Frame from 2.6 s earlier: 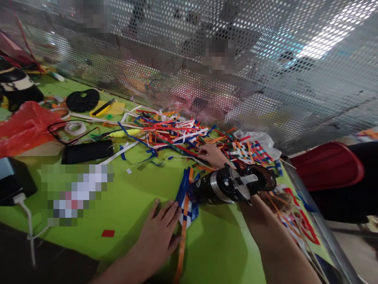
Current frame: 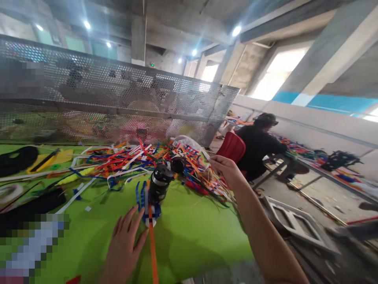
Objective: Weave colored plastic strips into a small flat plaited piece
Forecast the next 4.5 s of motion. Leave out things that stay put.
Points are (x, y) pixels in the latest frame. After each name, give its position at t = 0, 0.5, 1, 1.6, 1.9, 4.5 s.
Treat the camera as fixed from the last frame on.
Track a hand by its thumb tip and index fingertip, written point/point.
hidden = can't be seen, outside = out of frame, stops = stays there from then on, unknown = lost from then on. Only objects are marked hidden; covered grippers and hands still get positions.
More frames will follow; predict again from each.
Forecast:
long white plastic strip: (196, 148) (132, 210) (134, 212) (138, 208) (118, 185) hidden
left hand: (143, 228)/(144, 209) (155, 216)/(161, 200) (114, 206)/(119, 203) (107, 200)/(113, 202) (67, 180)/(75, 179) (114, 158)/(116, 150)
right hand: (207, 160)/(206, 162) (180, 221)/(179, 223) (186, 220)/(188, 222) (189, 214)/(191, 216) (192, 211)/(191, 207) (188, 216)/(188, 216)

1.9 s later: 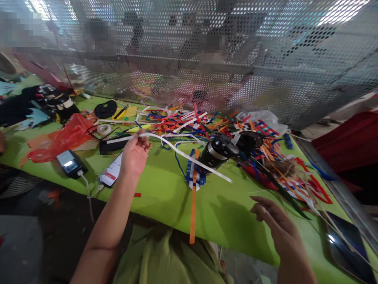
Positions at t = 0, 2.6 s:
left hand: (138, 132)/(143, 132) (170, 123)/(172, 116)
right hand: (254, 204)/(250, 198) (243, 206)/(241, 205)

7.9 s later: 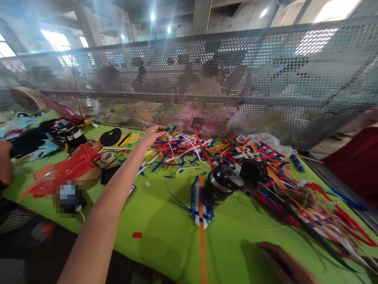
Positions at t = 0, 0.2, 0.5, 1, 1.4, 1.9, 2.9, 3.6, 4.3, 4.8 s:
long dark green plastic strip: (171, 129) (178, 122) (254, 110) outside outside (297, 253) (258, 245) stops
left hand: (166, 132)/(165, 130) (166, 131)/(167, 127) (177, 155)/(180, 150) (216, 242)/(227, 240) (202, 259)/(206, 264) (183, 235)/(185, 218) (192, 235)/(194, 216) (187, 212)/(192, 208) (185, 214)/(194, 209) (192, 222)/(195, 213)

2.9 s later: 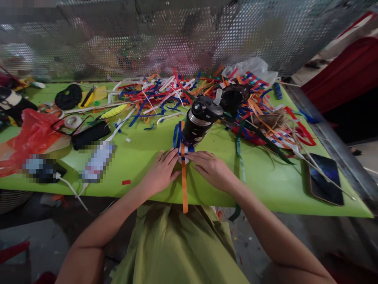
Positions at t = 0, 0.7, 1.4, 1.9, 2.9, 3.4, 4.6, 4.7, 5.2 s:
black bottle with flip lid: (199, 120) (199, 120) (199, 120) (199, 120) (199, 120) (199, 120) (196, 120) (188, 120) (182, 118)
left hand: (180, 170)/(180, 156) (174, 154)/(178, 150) (172, 156)/(180, 150) (178, 160)/(182, 153) (182, 167)/(185, 154) (186, 165)/(190, 153) (189, 169)/(189, 152) stops
right hand: (195, 164)/(182, 157) (184, 159)/(180, 154) (184, 160)/(178, 155) (187, 160)/(182, 154) (190, 169)/(185, 160) (192, 171)/(187, 167) (183, 139)/(191, 125) (179, 139)/(187, 123) (187, 138)/(191, 117)

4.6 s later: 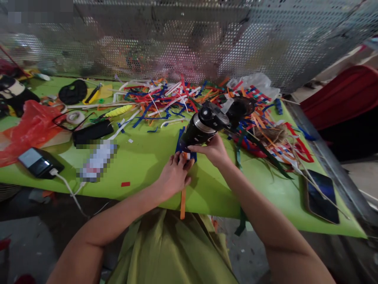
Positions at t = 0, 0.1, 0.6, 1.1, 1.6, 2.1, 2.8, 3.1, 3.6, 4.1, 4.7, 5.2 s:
black bottle with flip lid: (201, 128) (194, 127) (188, 124) (188, 125) (188, 125) (188, 125) (188, 125) (188, 125) (188, 125) (188, 125) (188, 125) (191, 123)
long dark green plastic strip: (240, 168) (240, 168) (240, 168) (236, 181) (223, 161) (216, 172) (215, 175) (218, 174) (217, 173) (208, 163) (205, 162) (205, 162)
right hand: (187, 145)/(196, 131) (183, 145)/(191, 129) (191, 144)/(196, 124) (230, 172)/(232, 162) (208, 147)/(209, 147) (206, 145)/(206, 148) (208, 159)/(201, 160) (206, 163)/(199, 164) (203, 162)/(197, 165) (195, 159)/(189, 159) (193, 150)/(197, 139) (185, 136)/(194, 112)

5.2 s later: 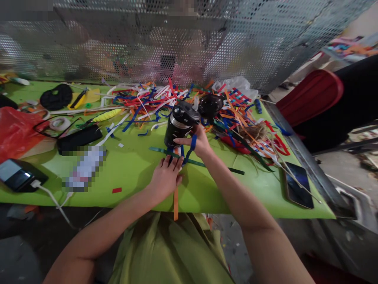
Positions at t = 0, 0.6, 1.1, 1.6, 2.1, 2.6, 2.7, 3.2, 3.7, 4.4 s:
black bottle with flip lid: (180, 125) (223, 122) stops
long dark green plastic strip: (196, 163) (196, 163) (194, 161) (200, 155) (208, 153) (211, 160) (211, 160) (211, 160) (211, 159) (208, 152)
left hand: (179, 173)/(181, 157) (181, 173)/(182, 157) (181, 172)/(183, 156) (176, 163)/(178, 160) (172, 151)/(176, 151) (176, 149)/(176, 139) (176, 149)/(177, 138) (176, 148)/(178, 139) (177, 149)/(176, 141) (170, 145)/(171, 142)
right hand: (174, 137)/(182, 114) (209, 131)/(220, 116) (205, 159)/(204, 157) (182, 154)/(178, 147) (182, 147)/(182, 147) (184, 144)/(187, 145) (184, 144)/(187, 145) (184, 144)/(187, 145) (184, 143)/(186, 145) (179, 149)/(182, 150)

